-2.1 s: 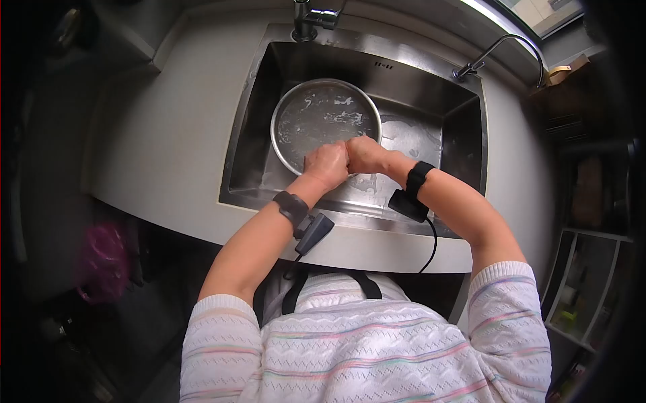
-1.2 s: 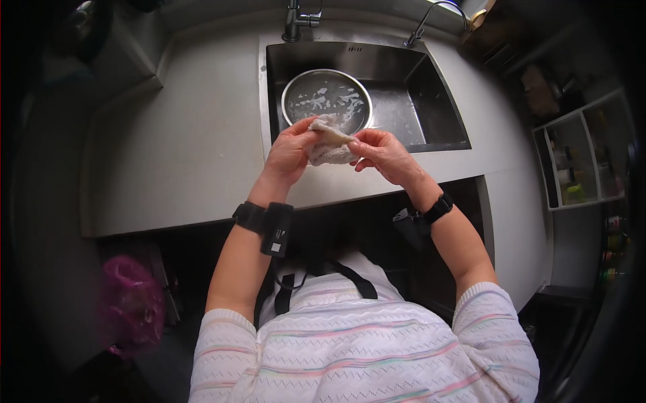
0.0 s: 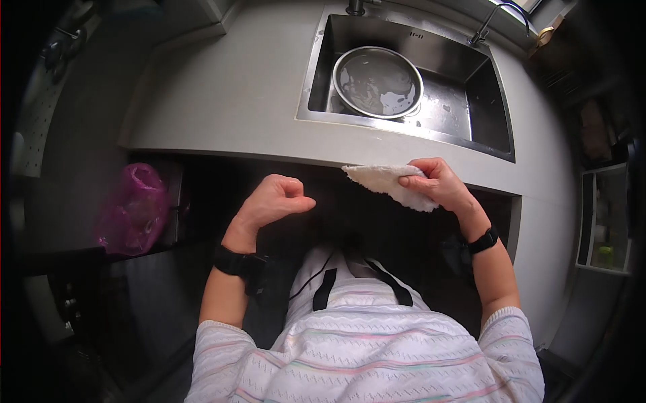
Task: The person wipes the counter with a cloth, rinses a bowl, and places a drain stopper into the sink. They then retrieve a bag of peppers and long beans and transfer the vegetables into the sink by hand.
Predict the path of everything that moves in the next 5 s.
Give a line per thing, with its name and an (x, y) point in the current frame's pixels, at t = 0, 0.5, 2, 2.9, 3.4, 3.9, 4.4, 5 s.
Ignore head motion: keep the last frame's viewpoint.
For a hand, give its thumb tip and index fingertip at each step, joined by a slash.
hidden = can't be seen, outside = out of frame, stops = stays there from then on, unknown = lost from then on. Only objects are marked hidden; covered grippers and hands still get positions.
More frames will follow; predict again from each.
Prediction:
white dishcloth: (391, 184) (282, 185) (292, 65) (321, 19) (350, 124) (527, 171) (516, 124) (539, 94)
left hand: (311, 204)/(298, 209) (255, 194)/(254, 178) (315, 78)/(316, 56) (340, 21)/(342, 9) (378, 136)/(381, 117) (519, 146)/(511, 130) (429, 122)/(429, 112) (397, 85)/(392, 80)
right hand: (400, 181)/(398, 182) (293, 174)/(289, 167) (469, 153)/(473, 138) (472, 150)/(473, 135) (471, 153)/(475, 142) (539, 165)/(538, 159) (515, 136)/(518, 125) (537, 95)/(538, 99)

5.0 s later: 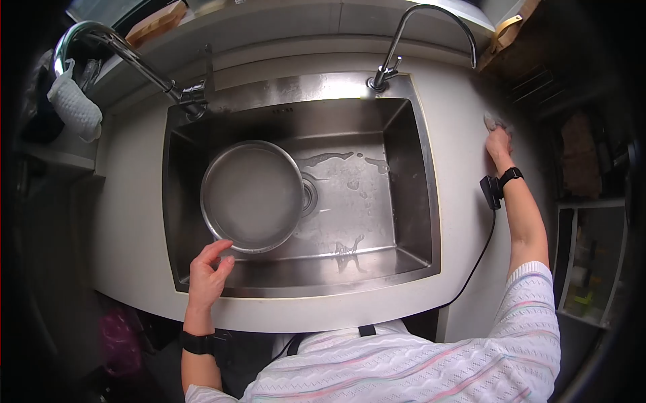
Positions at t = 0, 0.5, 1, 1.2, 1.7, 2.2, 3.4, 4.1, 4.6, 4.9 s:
white dishcloth: (495, 126) (359, 105) (202, 125) (234, 163) (440, 262) stops
stainless steel bowl: (252, 196) (252, 196) (252, 196) (252, 196) (261, 191) (277, 174) (327, 202) (270, 193) (239, 200) (232, 202)
left hand: (232, 260)/(230, 245) (214, 279)/(215, 262) (178, 270)/(180, 254) (197, 235)/(192, 212) (215, 219)/(215, 211) (243, 214)/(244, 210) (284, 215)/(288, 206) (236, 239)/(235, 238) (202, 242)/(201, 233) (186, 228)/(188, 206)
right hand: (490, 130)/(494, 131) (361, 82)/(362, 73) (208, 126)/(205, 119) (231, 134)/(231, 129) (453, 265)/(458, 254) stops

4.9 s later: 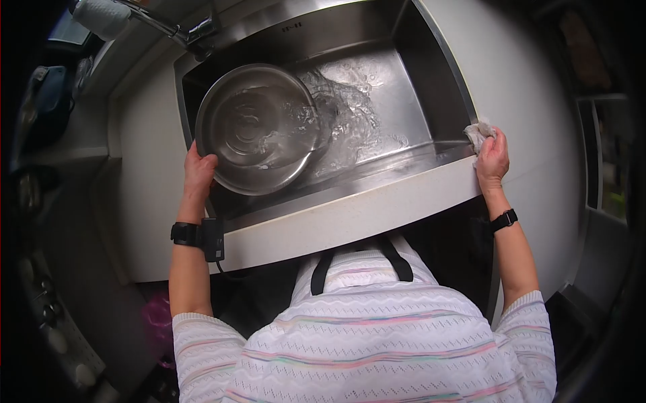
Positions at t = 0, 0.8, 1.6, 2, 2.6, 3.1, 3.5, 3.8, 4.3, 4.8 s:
white dishcloth: (478, 136) (478, 137) (479, 136) (478, 136) (479, 135) (477, 134) (478, 136) (479, 135) (486, 145) (490, 148)
stainless steel bowl: (257, 129) (294, 89) (295, 92) (301, 102) (300, 100) (263, 89) (277, 121) (271, 150) (173, 124) (169, 146)
left hand: (214, 159)/(212, 138) (243, 121)/(243, 105) (249, 122)/(246, 123) (263, 129)/(262, 127) (218, 109)/(211, 83) (191, 133)/(179, 112) (201, 146)/(188, 127) (175, 200)/(147, 179) (171, 193)/(168, 186) (174, 212)/(173, 206)
right hand: (491, 137)/(493, 126) (491, 138)/(494, 126) (492, 138)/(494, 127) (491, 138)/(494, 127) (491, 139)/(494, 127) (490, 138)/(492, 127) (491, 138)/(493, 126) (490, 139)/(494, 126) (500, 133)/(494, 122) (482, 160)/(483, 146)

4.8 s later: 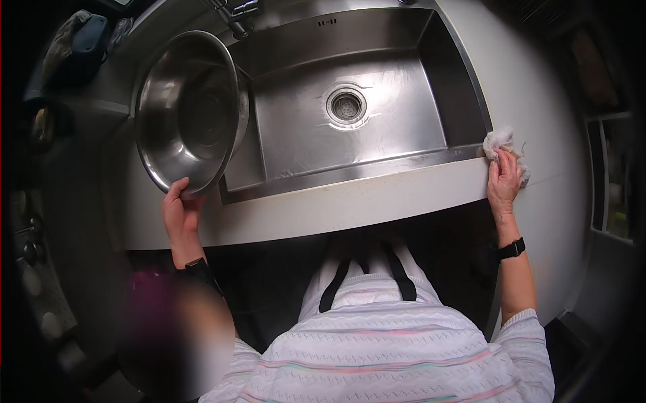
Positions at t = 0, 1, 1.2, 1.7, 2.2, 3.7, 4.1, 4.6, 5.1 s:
white dishcloth: (503, 151) (471, 149) (476, 152) (468, 175) (503, 194) (546, 104) (521, 96) (548, 57) hidden
stainless steel bowl: (192, 114) (213, 119) (213, 117) (172, 133) (172, 128) stops
left hand: (183, 177)/(184, 172) (176, 186)/(180, 185) (177, 185)/(181, 184) (165, 190)/(165, 185) (166, 184)/(167, 182) (533, 78)/(537, 72) (494, 72)/(496, 62) (535, 46)/(530, 42) unknown
right hand: (494, 163)/(496, 148) (457, 167)/(456, 147) (457, 171)/(456, 153) (487, 179)/(481, 166) (521, 187)/(519, 175) (570, 98)/(566, 91) (545, 96)/(541, 86) (566, 75)/(566, 75) unknown

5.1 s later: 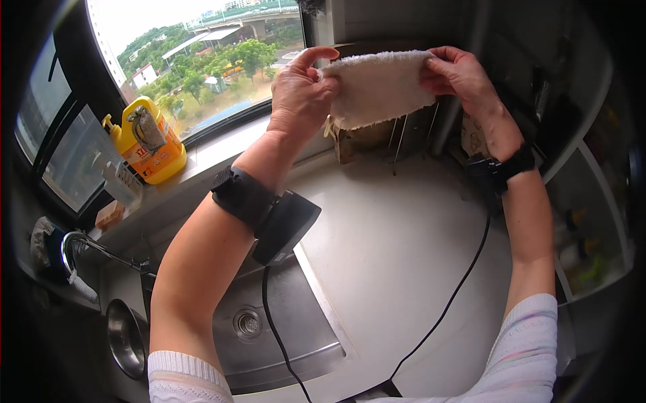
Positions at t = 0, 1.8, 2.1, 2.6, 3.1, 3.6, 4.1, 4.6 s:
round metal drain stopper: hidden hidden hidden hidden hidden hidden (486, 166) (296, 289)
left hand: (332, 83)/(337, 60) (293, 371)/(297, 366) (286, 370)/(290, 365) (291, 363)/(296, 358) (291, 366)/(295, 361) (287, 369)/(291, 365) (273, 375)/(279, 370) (227, 389)/(231, 383)
right hand: (427, 58)/(424, 57) (494, 167)/(492, 158) (491, 166)/(488, 156) (500, 168)/(497, 157) (491, 176)/(487, 162) (503, 175)/(498, 159) (475, 180)/(484, 174) (289, 297)/(299, 273)

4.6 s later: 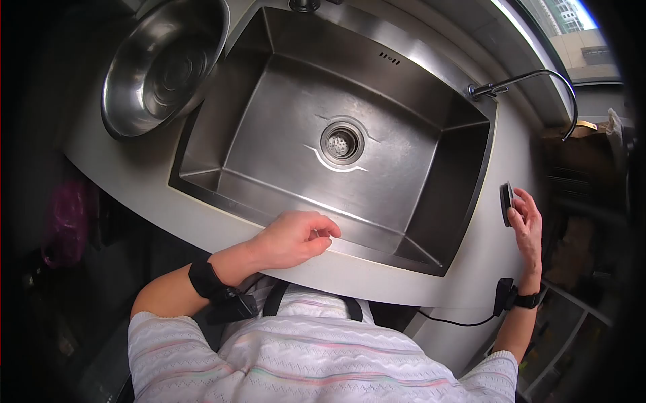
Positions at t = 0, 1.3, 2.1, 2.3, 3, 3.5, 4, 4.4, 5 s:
round metal drain stopper: (507, 205) (236, 186) (288, 187) (326, 142) (339, 141) stops
left hand: (327, 244)/(336, 235) (223, 199)/(229, 178) (266, 192)/(283, 174) (260, 186)/(269, 162) (227, 202)/(232, 185) (216, 199)/(218, 185) (187, 195)/(187, 186) (189, 193)/(190, 185) (191, 192)/(192, 184)
right hand: (507, 209)/(512, 193) outside (284, 210)/(277, 166) (327, 167)/(329, 133) (332, 148)/(341, 140) (329, 148)/(339, 143) (334, 145)/(348, 122) (332, 142)/(351, 120) (329, 140)/(343, 145)

